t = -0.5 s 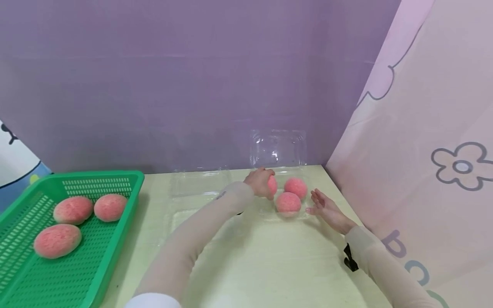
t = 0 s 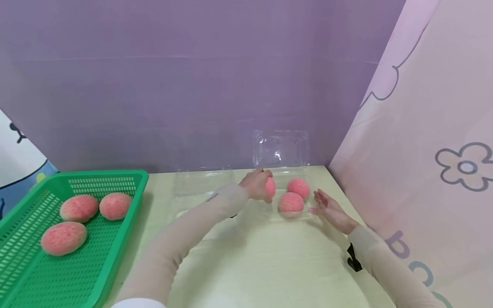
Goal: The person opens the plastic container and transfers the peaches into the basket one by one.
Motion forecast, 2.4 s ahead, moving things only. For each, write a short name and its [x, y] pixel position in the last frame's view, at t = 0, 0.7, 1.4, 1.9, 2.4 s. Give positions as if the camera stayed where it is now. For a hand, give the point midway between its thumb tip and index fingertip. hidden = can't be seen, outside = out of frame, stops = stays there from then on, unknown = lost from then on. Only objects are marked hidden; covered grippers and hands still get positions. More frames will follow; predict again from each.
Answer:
pink peach: [266, 187] [258, 185] [246, 184] [229, 185] [207, 188]
left hand: [270, 190] [263, 187] [252, 186] [235, 188] [216, 191]

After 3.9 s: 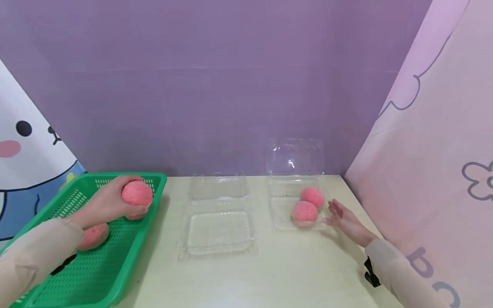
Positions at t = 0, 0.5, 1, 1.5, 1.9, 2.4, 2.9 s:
pink peach: hidden [123, 215] [125, 227] [127, 230] [127, 230] [126, 231] hidden

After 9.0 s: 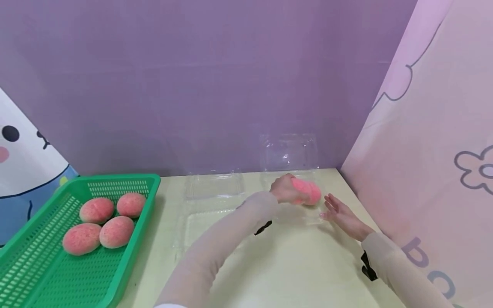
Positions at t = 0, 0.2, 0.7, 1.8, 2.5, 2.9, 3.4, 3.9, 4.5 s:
pink peach: [297, 190] [293, 187] [279, 187] [239, 189] [206, 190] [186, 190] [162, 195] [128, 203] [103, 221]
left hand: [302, 189] [297, 186] [283, 183] [243, 188] [209, 188] [191, 187] [167, 190] [134, 199] [110, 217]

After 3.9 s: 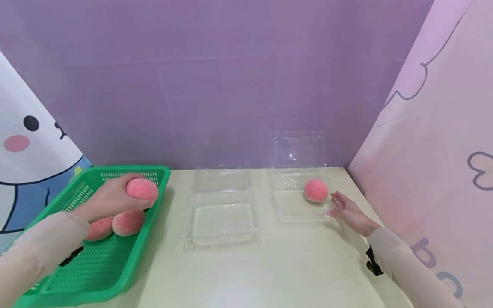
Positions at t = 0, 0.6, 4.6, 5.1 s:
pink peach: [142, 192] [118, 209] hidden hidden
left hand: [147, 189] [123, 206] unknown

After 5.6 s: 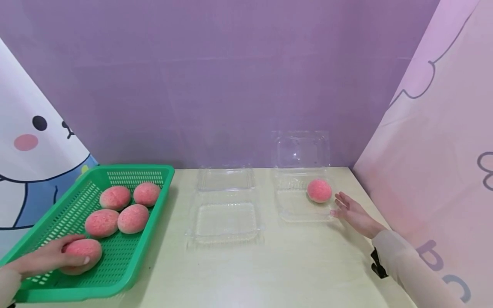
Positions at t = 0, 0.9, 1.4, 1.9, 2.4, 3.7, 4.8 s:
left hand: [85, 245] [116, 213] [162, 193] [216, 191] [256, 192] [317, 187] [326, 191]

